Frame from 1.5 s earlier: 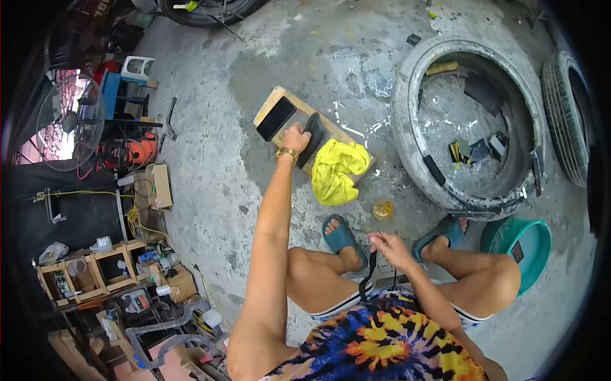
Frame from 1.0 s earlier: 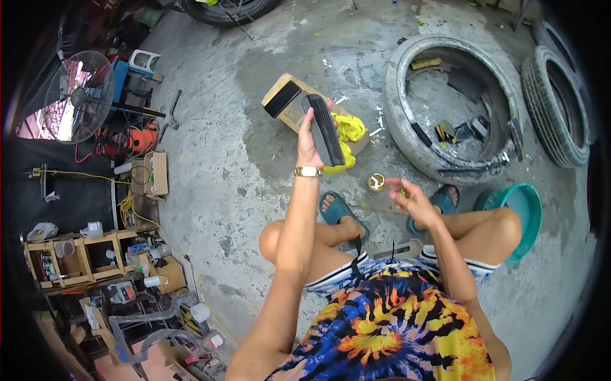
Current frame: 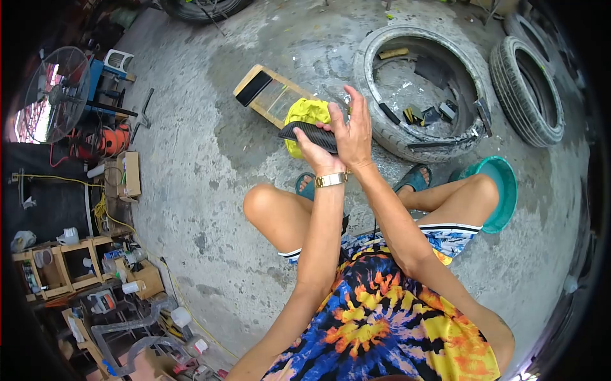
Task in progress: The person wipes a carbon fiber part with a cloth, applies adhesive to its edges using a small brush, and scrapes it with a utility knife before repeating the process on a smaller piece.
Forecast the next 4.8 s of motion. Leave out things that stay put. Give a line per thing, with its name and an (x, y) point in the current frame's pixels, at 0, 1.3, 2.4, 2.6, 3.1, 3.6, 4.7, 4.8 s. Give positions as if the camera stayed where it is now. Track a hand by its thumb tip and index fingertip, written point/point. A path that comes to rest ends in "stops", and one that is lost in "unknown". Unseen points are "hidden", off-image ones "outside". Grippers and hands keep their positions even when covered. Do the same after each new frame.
black carbon fiber part: (311, 135) (274, 249) (238, 146) (240, 153) (238, 151) (259, 115) (287, 100) (293, 99)
green-handled utility knife: hidden (387, 181) (358, 164) (358, 163) (358, 162) (358, 160) (368, 156) (372, 148)
left hand: (292, 128)/(314, 121) (272, 243)/(279, 242) (207, 146)/(230, 125) (193, 155)/(254, 104) (189, 157)/(245, 105) (222, 108)/(258, 101) (257, 90)/(285, 89) (261, 89)/(291, 87)
right hand: (328, 105)/(347, 86) (375, 182)/(372, 180) (363, 170)/(360, 157) (365, 174)/(365, 166) (363, 175)/(363, 166) (361, 164)/(362, 159) (371, 159)/(371, 154) (378, 150)/(376, 145)

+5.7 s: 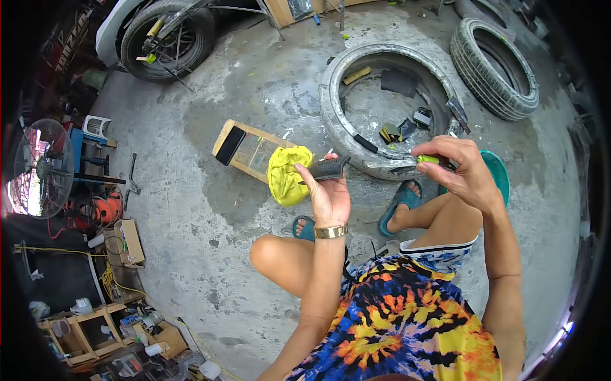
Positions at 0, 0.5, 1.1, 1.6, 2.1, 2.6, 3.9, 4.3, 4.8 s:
black carbon fiber part: (327, 169) (310, 182) (302, 240) (301, 236) (270, 144) (259, 153) (287, 154) (268, 159) (261, 164)
green-handled utility knife: (421, 158) (404, 176) (369, 194) (354, 200) (346, 203) (341, 207) stops
left hand: (296, 166)/(317, 153) (269, 181)/(302, 160) (221, 233)/(318, 182) (223, 240)/(309, 176) (232, 143)/(246, 128) (227, 151)/(257, 139) (249, 148)/(280, 139) (240, 160)/(268, 143) (228, 165)/(263, 149)
right hand: (421, 166)/(418, 154) (414, 179)/(410, 168) (374, 198)/(371, 189) (370, 196)/(366, 188) (349, 207)/(349, 198) (348, 198)/(356, 192) (300, 188)/(285, 122) (287, 154)/(292, 108) (329, 128)/(334, 100)

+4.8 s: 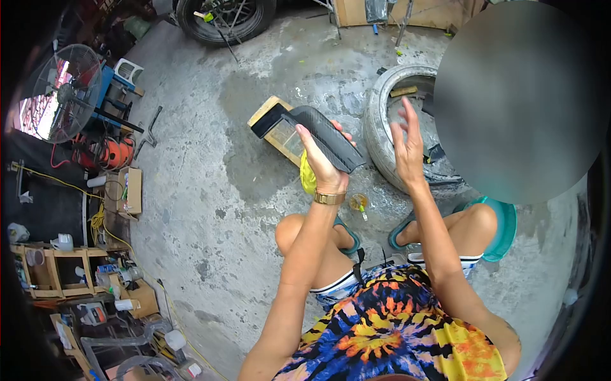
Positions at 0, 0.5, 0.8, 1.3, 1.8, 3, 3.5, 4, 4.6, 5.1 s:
black carbon fiber part: (325, 136) (333, 130) (339, 128) (347, 127) (344, 131) (296, 126) (301, 125) (308, 128) (309, 127) (316, 126)
left hand: (292, 127)/(330, 123) (303, 122)/(349, 124) (308, 117)/(354, 123) (317, 110)/(363, 124) (320, 111)/(357, 122) (264, 134)/(301, 111) (267, 123)/(305, 109) (272, 123)/(307, 111) (272, 120)/(302, 114) (276, 118)/(313, 115)
right hand: (394, 123)/(403, 101) (398, 269)/(400, 270) (421, 253)/(412, 233) (458, 271)/(446, 251) (386, 263)/(385, 253) (335, 232)/(363, 206) (354, 261)/(364, 236) (359, 278)/(367, 284) (335, 211)/(356, 199) (336, 198)/(357, 181)

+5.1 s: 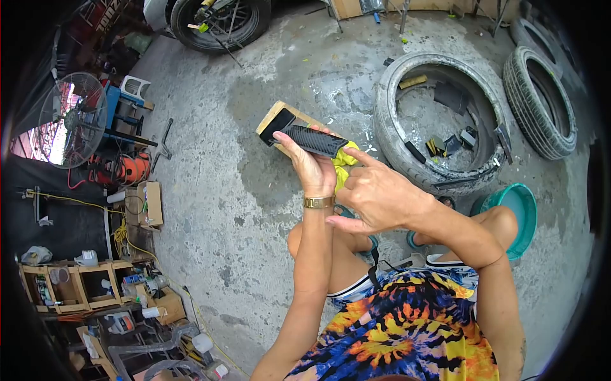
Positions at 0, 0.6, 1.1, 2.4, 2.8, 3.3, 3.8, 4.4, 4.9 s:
black carbon fiber part: (314, 141) (313, 141) (301, 145) (270, 160) (276, 159) (276, 162) (264, 157) (267, 154) (265, 161)
yellow cloth: (344, 164) (344, 164) (344, 164) (310, 161) (305, 164) (309, 162) (311, 126) (313, 152) (326, 158)
left hand: (271, 138)/(310, 128) (274, 137)/(303, 127) (264, 141)/(292, 129) (252, 157)/(266, 152) (250, 161)/(274, 151) (250, 166)/(272, 156) (240, 154)/(258, 145) (251, 150)/(259, 148) (239, 163)/(259, 149)
right hand: (335, 221)/(358, 200) (337, 213)/(361, 193) (351, 183)/(373, 178) (294, 153)/(298, 152) (297, 144)/(296, 142) (302, 140)/(304, 139) (308, 113)/(312, 111) (289, 142)/(299, 140) (311, 140)/(311, 135)

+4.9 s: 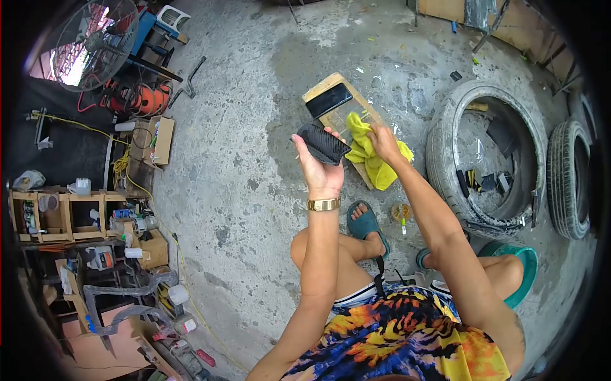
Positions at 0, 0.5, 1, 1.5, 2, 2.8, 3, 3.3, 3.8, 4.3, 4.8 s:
black carbon fiber part: (323, 144) (319, 145) (313, 144) (324, 150) (260, 211) (296, 308) (304, 301) (305, 296) (305, 294) (305, 287) (320, 296)
left hand: (290, 136)/(318, 127) (284, 140)/(311, 131) (285, 141)/(311, 132) (287, 143)/(318, 136) (246, 208)/(253, 189) (320, 306)/(302, 301) (334, 304)/(279, 295) (332, 299)/(277, 290) (273, 290)/(301, 276) (273, 286)/(296, 272) (305, 301)/(311, 265)
right hand: (368, 130)/(369, 124) (360, 129)/(356, 119) (330, 113)/(330, 96) (379, 113)/(388, 92) (397, 233)/(391, 224) (419, 267)/(413, 256) (411, 273)/(404, 263) (412, 273)/(405, 264) (409, 271)/(403, 263) (401, 274)/(397, 259) (361, 261)/(346, 250)

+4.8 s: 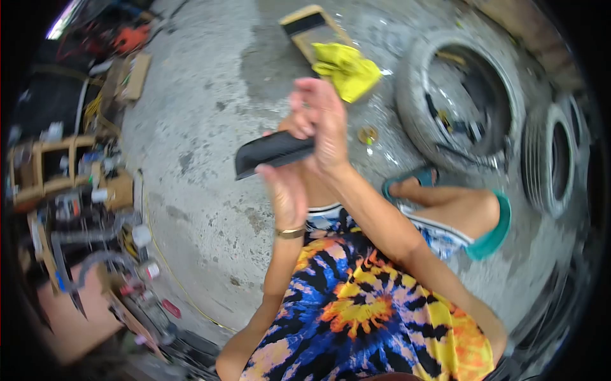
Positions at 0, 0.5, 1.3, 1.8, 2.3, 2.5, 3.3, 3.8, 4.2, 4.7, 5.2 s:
black carbon fiber part: (275, 152) (299, 148) (354, 47) (361, 71) (360, 73) (364, 80) (422, 108) (429, 106) stops
green-handled utility knife: hidden hidden (374, 141) (374, 120) (377, 120) (413, 112) (516, 126) (514, 124) (511, 120) (506, 115) (510, 105)
left hand: (258, 165)/(268, 136) (276, 214)/(245, 185) (365, 51)/(362, 30) (364, 77)/(364, 51) (372, 87)/(367, 58) (374, 88)/(371, 66) (415, 113)/(428, 96) (422, 113)/(435, 96) stops
right hand: (319, 87)/(303, 85) (336, 92)/(296, 91) (374, 145)/(378, 145) (371, 126)/(375, 124) (370, 125)/(375, 125) (402, 113)/(401, 115) (508, 134)/(507, 126) (500, 132)/(505, 125) (495, 129)/(501, 122) (492, 125)/(498, 118) (495, 114)/(497, 109)

